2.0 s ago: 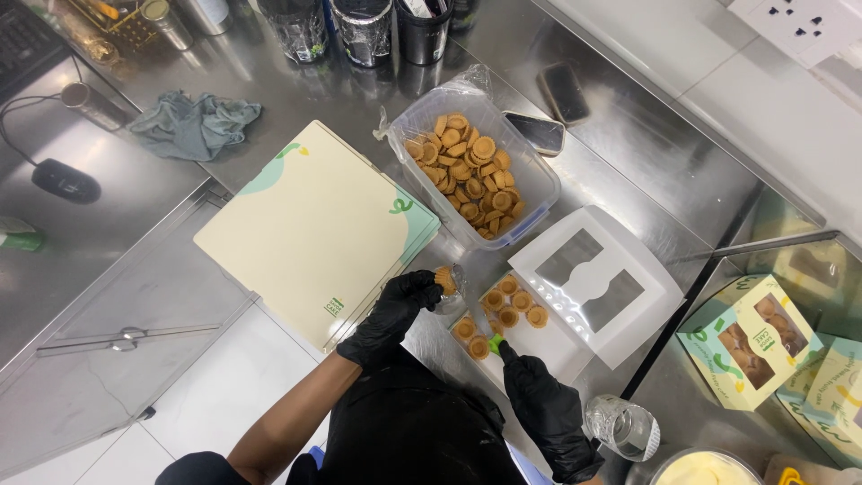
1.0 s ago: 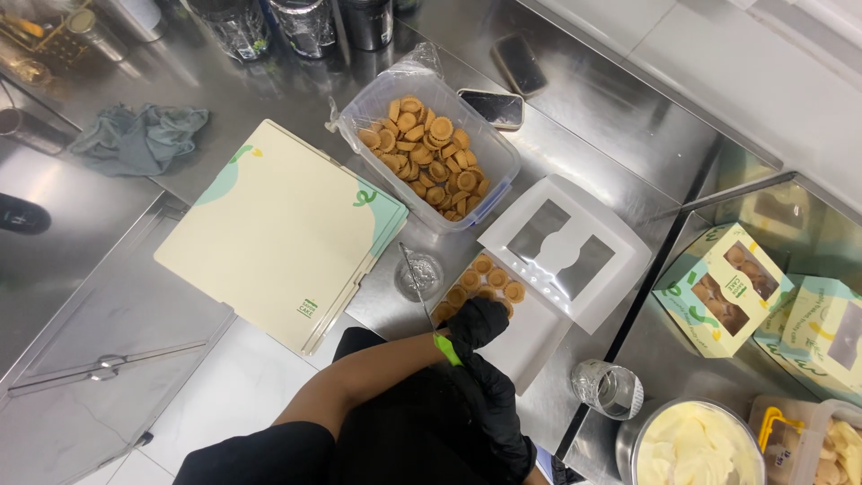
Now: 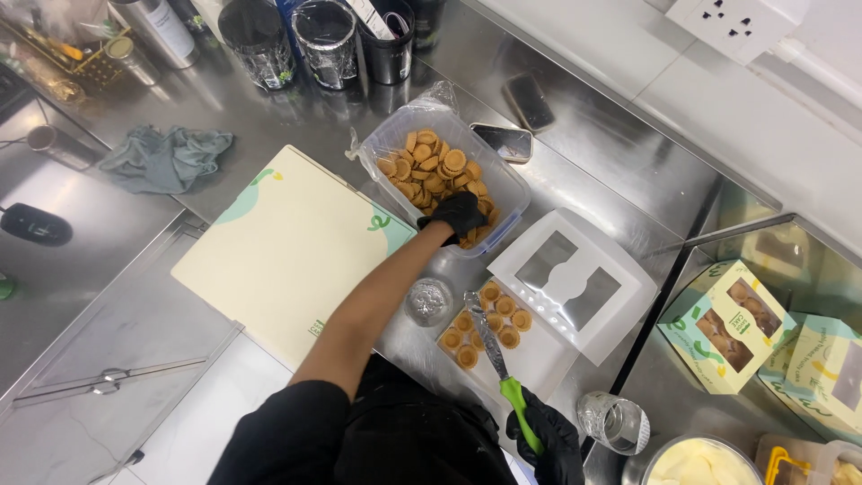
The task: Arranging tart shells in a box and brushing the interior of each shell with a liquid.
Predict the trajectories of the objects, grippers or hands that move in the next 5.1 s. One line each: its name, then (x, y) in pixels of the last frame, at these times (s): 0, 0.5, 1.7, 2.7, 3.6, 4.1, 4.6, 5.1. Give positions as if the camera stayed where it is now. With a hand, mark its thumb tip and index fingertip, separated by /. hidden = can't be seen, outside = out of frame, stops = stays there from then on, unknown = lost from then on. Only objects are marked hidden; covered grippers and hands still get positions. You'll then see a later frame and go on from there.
green-handled metal spatula: (504, 376) (506, 371) (516, 328) (523, 343) (581, 378) (558, 380) (554, 379) (496, 380)
small golden tart shell: hidden (465, 214) (484, 221) (477, 277) (494, 353) stops
left hand: (481, 216)/(473, 211) (469, 206)/(461, 205) (463, 213)/(480, 214) (454, 289)/(464, 284) (487, 360)/(485, 358) (490, 355)/(479, 349) (499, 290)/(482, 282) (485, 187)/(483, 176)
right hand: (534, 412)/(521, 393) (535, 406)/(519, 390) (535, 366)/(525, 347) (541, 388)/(538, 355) (593, 426)/(586, 402) (570, 427)/(566, 404) (571, 424)/(562, 402) (520, 414)/(511, 395)

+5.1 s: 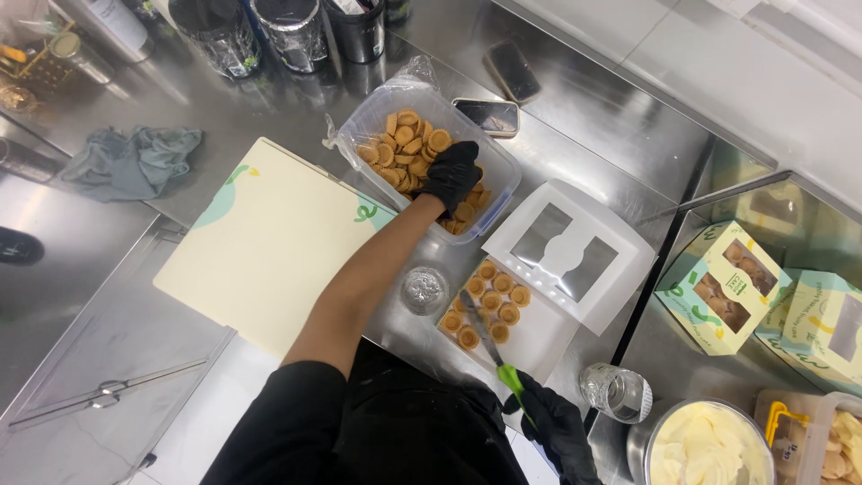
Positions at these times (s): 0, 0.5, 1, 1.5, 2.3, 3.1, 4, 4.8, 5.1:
green-handled metal spatula: (500, 364) (449, 307) (443, 302) (450, 295) (454, 289) (439, 298) (431, 319) (475, 341) (480, 345)
clear plastic jar with red label: (424, 288) (424, 288) (424, 288) (424, 288) (424, 288) (424, 288) (424, 288) (433, 269) (437, 266)
small golden tart shell: hidden (397, 261) (376, 268) (383, 276) (383, 271) (382, 271) (390, 264) (411, 271) (422, 273)
left hand: (473, 165)/(470, 154) (399, 260)/(416, 252) (390, 279)/(384, 258) (404, 281)/(389, 283) (405, 277)/(391, 280) (402, 277)/(387, 280) (410, 272)/(392, 271) (410, 255)/(407, 260) (412, 276)/(430, 274)
right hand: (526, 396)/(516, 377) (462, 317)/(459, 312) (461, 316)/(458, 310) (464, 300)/(470, 299) (467, 288)/(473, 286) (454, 297)/(453, 313) (444, 332)/(425, 328) (495, 375)/(489, 354) (494, 385)/(495, 353)

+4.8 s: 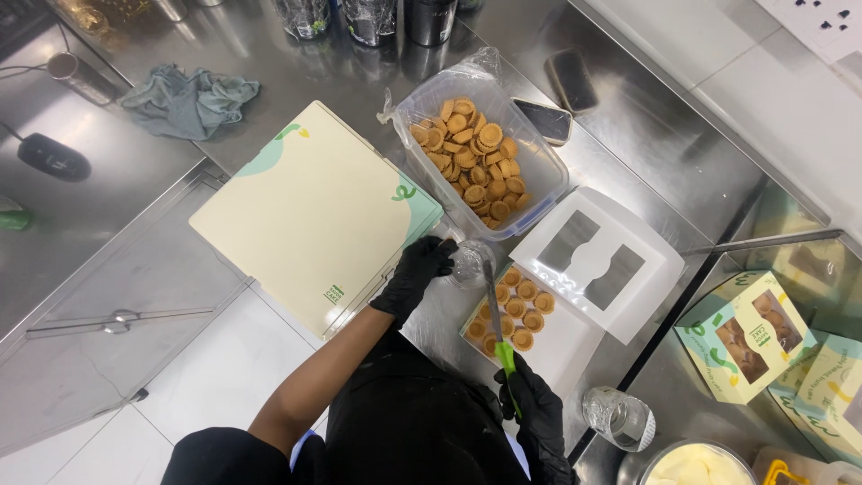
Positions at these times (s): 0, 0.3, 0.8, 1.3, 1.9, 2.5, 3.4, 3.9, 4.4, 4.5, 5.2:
green-handled metal spatula: (501, 342) (509, 346) (514, 337) (583, 336) (596, 361) (593, 355) outside outside outside outside outside
clear plastic jar with red label: (470, 264) (474, 262) (474, 262) (474, 262) (474, 262) (476, 265) outside outside stops
small golden tart shell: (458, 258) (470, 262) (473, 269) (527, 340) (516, 359) (556, 356) stops
left hand: (451, 246)/(446, 250) (455, 264)/(471, 266) (459, 280)/(463, 274) (512, 348)/(518, 336) (498, 349)/(497, 343) (488, 300)/(466, 247) outside/(575, 478) outside/(626, 465) outside outside (599, 435)/(664, 378)
right hand: (516, 379)/(512, 358) (516, 388)/(523, 357) (525, 377)/(527, 344) (600, 383)/(594, 358) (612, 408)/(605, 381) (612, 390)/(584, 373) outside unknown

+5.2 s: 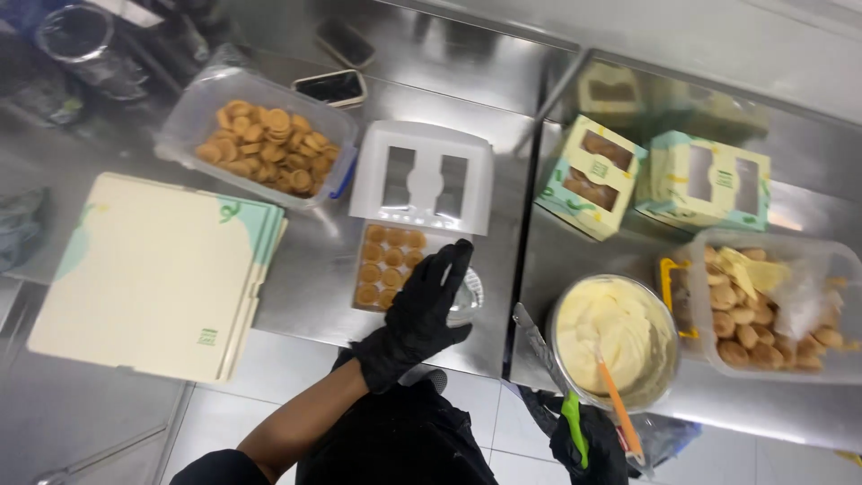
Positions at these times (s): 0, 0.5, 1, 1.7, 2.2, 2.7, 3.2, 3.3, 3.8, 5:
green-handled metal spatula: (563, 385) (377, 308) (339, 283) (357, 263) (367, 298) (352, 296) (346, 300) (345, 308) (340, 314) (374, 300)
clear plastic jar: (461, 295) (339, 277) (315, 248) stops
small golden tart shell: hidden hidden hidden (282, 156) (296, 250) (299, 255) (379, 239) (422, 243) (455, 232) (453, 230)
left hand: (467, 327)/(465, 247) (346, 306)/(323, 239) (295, 158)/(285, 150) (269, 165)/(278, 155) (286, 260)/(296, 257) (295, 263)/(303, 259) (367, 257)/(373, 241) (412, 256)/(415, 248) (448, 242)/(449, 236) (322, 162)/(325, 165)
right hand: (589, 420)/(553, 405) (400, 323)/(401, 313) (354, 288)/(356, 294) (377, 272)/(372, 276) (392, 324)/(390, 303) (373, 331)/(367, 303) (352, 325)/(355, 297) (347, 328)/(355, 301) (339, 329)/(352, 304) (402, 327)/(394, 322)

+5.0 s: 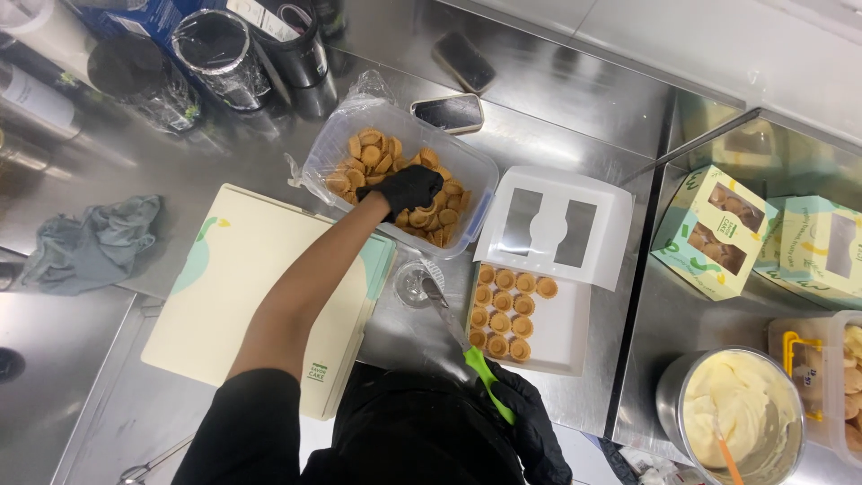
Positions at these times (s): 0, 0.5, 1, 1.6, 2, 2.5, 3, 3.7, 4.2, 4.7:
green-handled metal spatula: (467, 348) (484, 345) (449, 345) (448, 346) (444, 354) (454, 360) (449, 344) (473, 335) (469, 326) (479, 331)
small golden tart shell: hidden (405, 227) (409, 265) (448, 262) (577, 302) (568, 286) (562, 283) stops
small golden tart shell: hidden hidden hidden hidden hidden hidden hidden (446, 201) (444, 241) (440, 251)
left hand: (432, 190)/(434, 193) (398, 237)/(410, 234) (393, 276)/(401, 271) (438, 280)/(441, 266) (566, 311)/(569, 306) (547, 310)/(561, 292) (442, 202)/(432, 191) (436, 197)/(437, 203) (427, 251)/(432, 250) (422, 263)/(429, 258)
right hand: (496, 386)/(482, 374) (517, 388)/(505, 362) (473, 400)/(468, 357) (462, 385)/(463, 351) (456, 383)/(456, 362) (465, 385)/(464, 365) (471, 381)/(465, 364) (495, 380)/(485, 359) (478, 376)/(481, 342) (485, 382)/(490, 346)

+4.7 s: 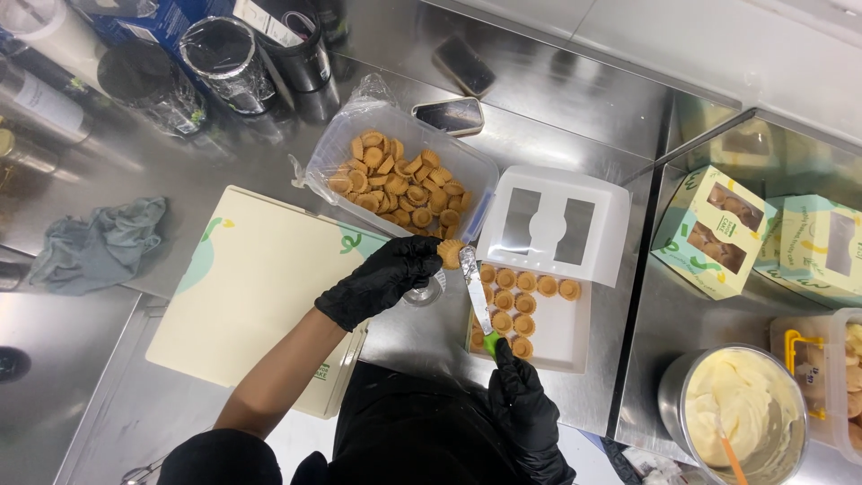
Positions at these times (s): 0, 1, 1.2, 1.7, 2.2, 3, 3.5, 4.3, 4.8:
green-handled metal spatula: (489, 331) (439, 366) (437, 364) (444, 349) (488, 331) (504, 338) (447, 352) (439, 353) (446, 347)
small golden tart shell: (451, 252) (543, 306) stops
small golden tart shell: hidden hidden hidden hidden (446, 212) (457, 248) (575, 295) (582, 305) (565, 306)
left hand: (434, 264)/(440, 258) (532, 317)/(525, 316) (523, 322)/(520, 317) (441, 170)/(430, 166) (432, 216)/(434, 215) (441, 259)/(444, 261) (560, 310)/(565, 295) (577, 310)/(570, 297) (430, 178)/(431, 175)
right hand: (494, 383)/(500, 346) (454, 394)/(453, 373) (455, 392)/(452, 370) (468, 387)/(463, 368) (506, 370)/(489, 357) (530, 371)/(517, 351) (468, 384)/(462, 366) (460, 383)/(455, 361) (471, 381)/(464, 362)

